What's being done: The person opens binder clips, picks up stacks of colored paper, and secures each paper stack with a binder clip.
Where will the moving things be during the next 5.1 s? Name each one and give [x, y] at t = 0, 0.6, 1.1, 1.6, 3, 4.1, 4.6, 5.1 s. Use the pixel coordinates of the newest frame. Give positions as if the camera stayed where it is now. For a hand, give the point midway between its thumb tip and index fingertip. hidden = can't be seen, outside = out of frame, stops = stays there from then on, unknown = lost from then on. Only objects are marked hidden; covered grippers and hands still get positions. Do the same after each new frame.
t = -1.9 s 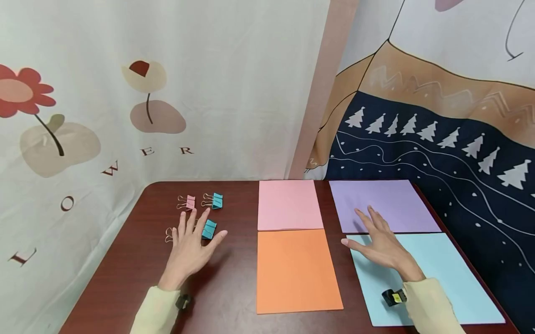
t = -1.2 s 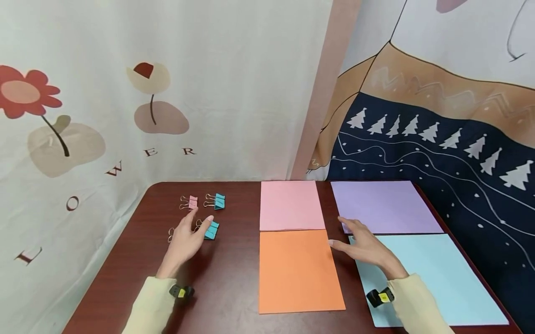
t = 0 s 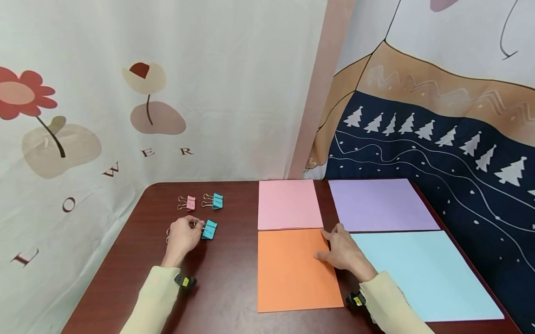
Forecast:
large teal binder clip: [210, 230] [211, 230] [215, 227] [217, 229] [230, 225] [241, 218] [244, 214] [248, 211]
orange paper stack: [296, 267] [296, 267] [296, 267] [297, 268] [296, 268] [302, 262] [308, 251] [310, 241]
left hand: [193, 223] [194, 222] [200, 220] [205, 219] [214, 218] [223, 214] [224, 209] [228, 207]
right hand: [312, 243] [312, 243] [311, 241] [312, 249] [312, 253] [311, 241] [319, 232] [324, 225]

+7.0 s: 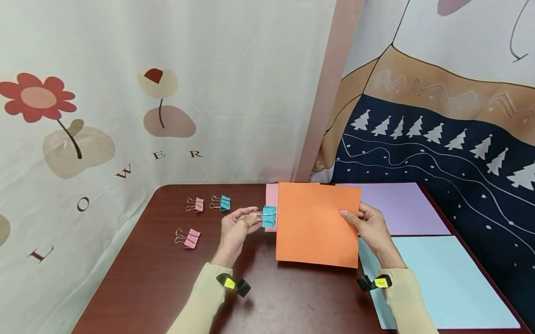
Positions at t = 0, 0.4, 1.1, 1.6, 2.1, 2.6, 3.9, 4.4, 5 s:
large teal binder clip: [268, 217] [271, 219] [274, 220] [276, 220] [277, 225] [276, 238] [270, 264] stops
orange paper stack: [318, 225] [318, 225] [315, 225] [316, 226] [315, 232] [314, 245] [306, 270] stops
left hand: [249, 212] [252, 213] [255, 215] [258, 215] [259, 221] [258, 235] [253, 262] [253, 263] [251, 259]
right hand: [335, 208] [334, 208] [332, 209] [332, 209] [331, 213] [328, 226] [324, 249] [325, 248] [325, 238]

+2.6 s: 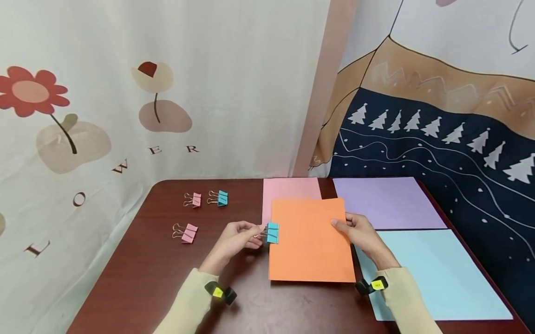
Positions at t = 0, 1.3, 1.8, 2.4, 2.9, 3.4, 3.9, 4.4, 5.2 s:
large teal binder clip: [273, 233] [267, 259] stops
orange paper stack: [310, 239] [303, 264] stops
left hand: [254, 229] [250, 256] [250, 257] [248, 253] [231, 231] [210, 218] [190, 216] [177, 216] [167, 230]
right hand: [325, 220] [320, 243] [321, 242] [321, 232] [316, 215] [312, 202] [304, 202] stops

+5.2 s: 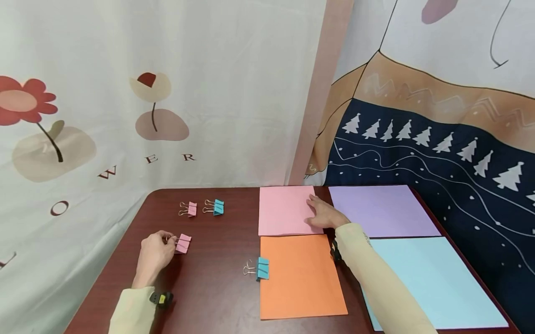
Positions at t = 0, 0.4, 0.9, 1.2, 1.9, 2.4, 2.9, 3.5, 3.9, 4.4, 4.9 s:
large pink binder clip: [183, 244] [188, 244] [195, 240] [199, 237] [207, 232] [211, 230] [212, 229] [214, 225] [219, 224] [226, 221] [229, 218]
left hand: [164, 239] [170, 239] [178, 233] [184, 230] [188, 228] [193, 223] [194, 222] [196, 220] [200, 218] [207, 215] [210, 213]

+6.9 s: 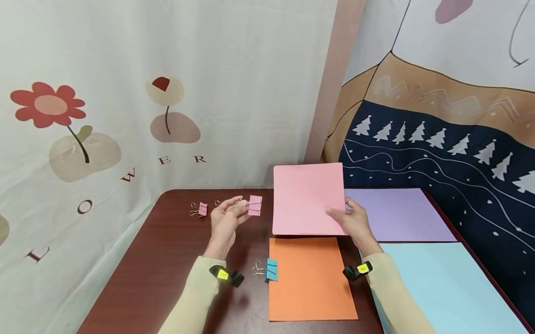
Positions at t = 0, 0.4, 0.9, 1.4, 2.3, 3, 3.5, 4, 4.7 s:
large pink binder clip: [255, 206] [259, 202] [263, 200] [263, 201] [265, 203] [268, 203] [270, 204] stops
pink paper stack: [308, 199] [310, 200] [312, 200] [309, 201] [306, 202] [307, 203] [307, 205] [306, 207] [303, 211]
left hand: [237, 199] [241, 197] [245, 197] [244, 196] [249, 198] [253, 199] stops

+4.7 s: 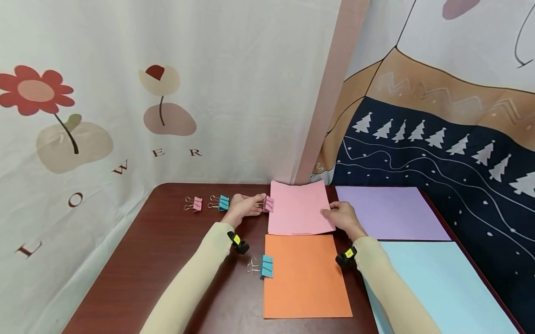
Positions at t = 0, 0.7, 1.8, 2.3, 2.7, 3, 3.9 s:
left hand: [251, 197] [252, 197] [239, 189] [218, 188] [198, 189] [186, 191] [181, 199]
right hand: [318, 211] [319, 212] [332, 209] [358, 218] [378, 228] [392, 233] [441, 254]

